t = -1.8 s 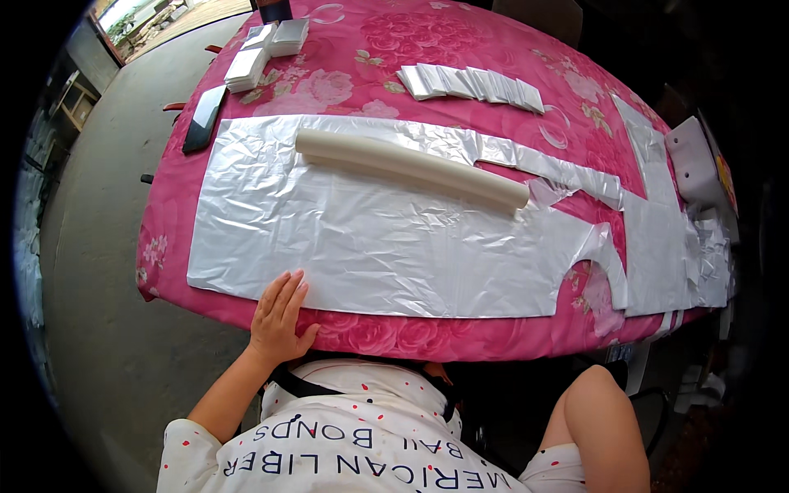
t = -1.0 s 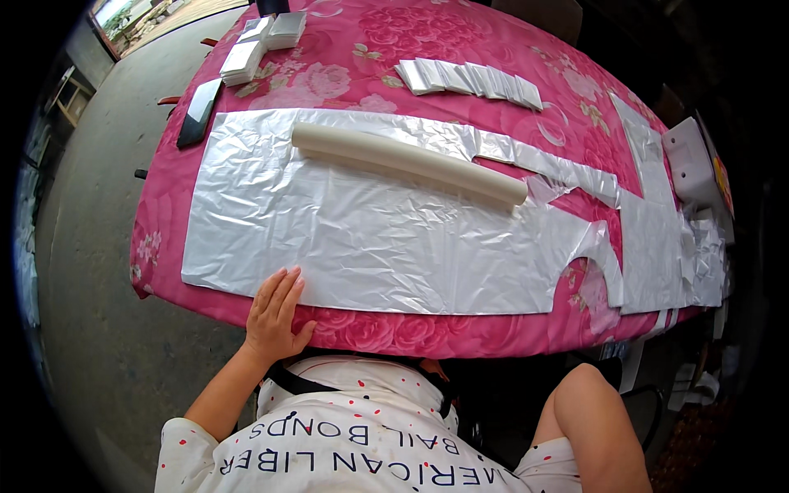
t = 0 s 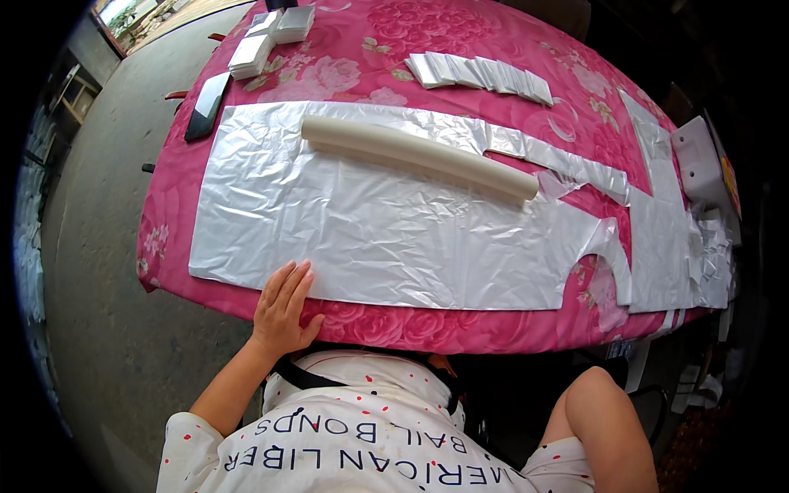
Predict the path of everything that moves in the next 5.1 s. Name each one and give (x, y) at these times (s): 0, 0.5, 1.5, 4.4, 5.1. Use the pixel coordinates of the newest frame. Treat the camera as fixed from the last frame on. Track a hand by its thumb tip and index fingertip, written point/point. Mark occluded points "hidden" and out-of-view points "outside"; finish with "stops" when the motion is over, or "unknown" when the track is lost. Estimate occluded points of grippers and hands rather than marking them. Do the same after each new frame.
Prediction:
left hand: (319, 313)/(310, 273) (346, 336)/(350, 301) (371, 357)/(390, 346) unknown

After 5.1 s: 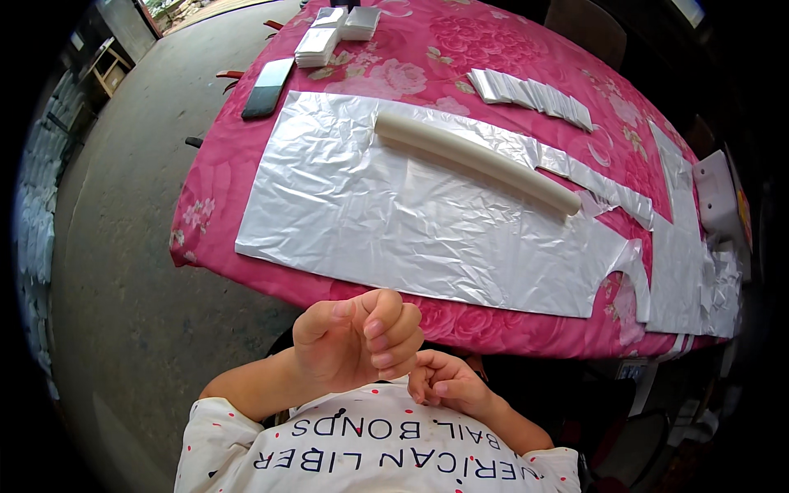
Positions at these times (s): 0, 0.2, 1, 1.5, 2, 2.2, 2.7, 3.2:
cream plastic tube roller: (483, 160) (483, 160) (471, 156) (494, 229) (487, 236) (488, 238) (497, 245) (500, 244)
thin translucent plastic bag: (441, 219) (441, 219) (441, 219) (441, 219) (441, 219) (441, 219) (455, 227) (495, 253)
left hand: (345, 297)/(359, 334) (341, 304)/(364, 343) (443, 400)/(459, 392) (588, 479)/(609, 455) (490, 298)/(502, 246) (492, 296)/(497, 232) (498, 307)/(511, 243) (475, 254)/(479, 245)
right hand: (436, 387)/(397, 357) (433, 387)/(396, 358) (529, 201)/(538, 168) (496, 302)/(521, 263) (537, 269)/(550, 235) (592, 261)/(606, 241) (631, 275)/(635, 274) (496, 309)/(495, 268)

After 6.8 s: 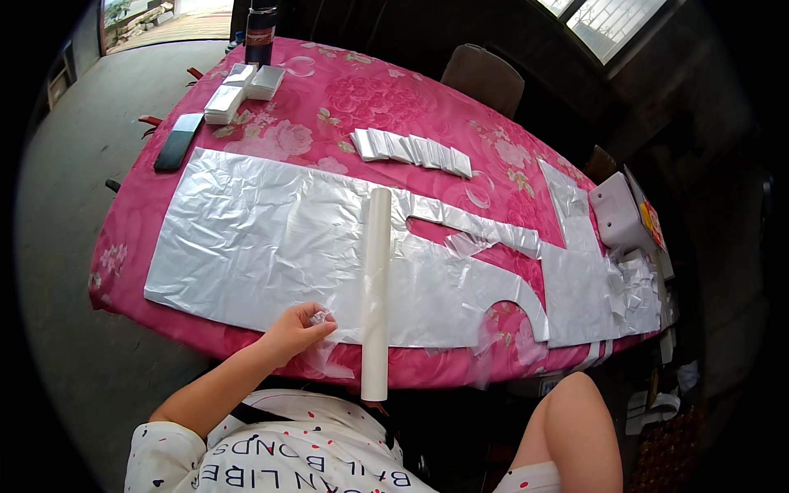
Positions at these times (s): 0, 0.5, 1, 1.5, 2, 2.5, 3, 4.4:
thin translucent plastic bag: (401, 302) (372, 312) (354, 286) (353, 282) (362, 278) (348, 273) (354, 270) (350, 247)
left hand: (334, 325)/(332, 323) (321, 321)/(317, 327) (224, 260)/(221, 263) (226, 263)/(225, 266) (214, 250)/(211, 249) (181, 222)/(181, 212) (366, 306)/(374, 273) (363, 313)/(365, 277)

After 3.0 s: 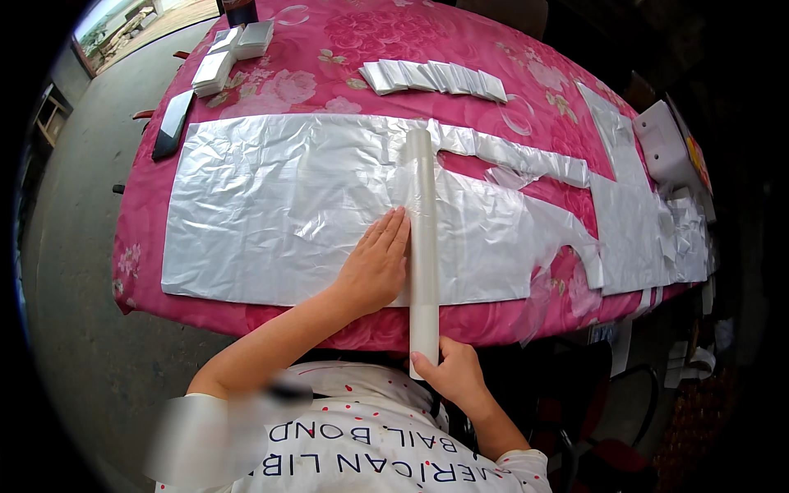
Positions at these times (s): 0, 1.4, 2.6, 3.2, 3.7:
cream plastic tube roller: (424, 249) (418, 248) (418, 248) (418, 248) (392, 243)
thin translucent plastic bag: (380, 222) (363, 199) (372, 203) (361, 209) (361, 209)
left hand: (401, 260)/(406, 221) (399, 268)/(398, 226) (404, 269)/(403, 227) (404, 269)/(402, 226) (323, 275)/(328, 216)
right hand: (411, 356)/(425, 351) (544, 55)/(524, 39) (449, 137)/(465, 109) (543, 198)/(569, 171) (384, 319)/(371, 259)

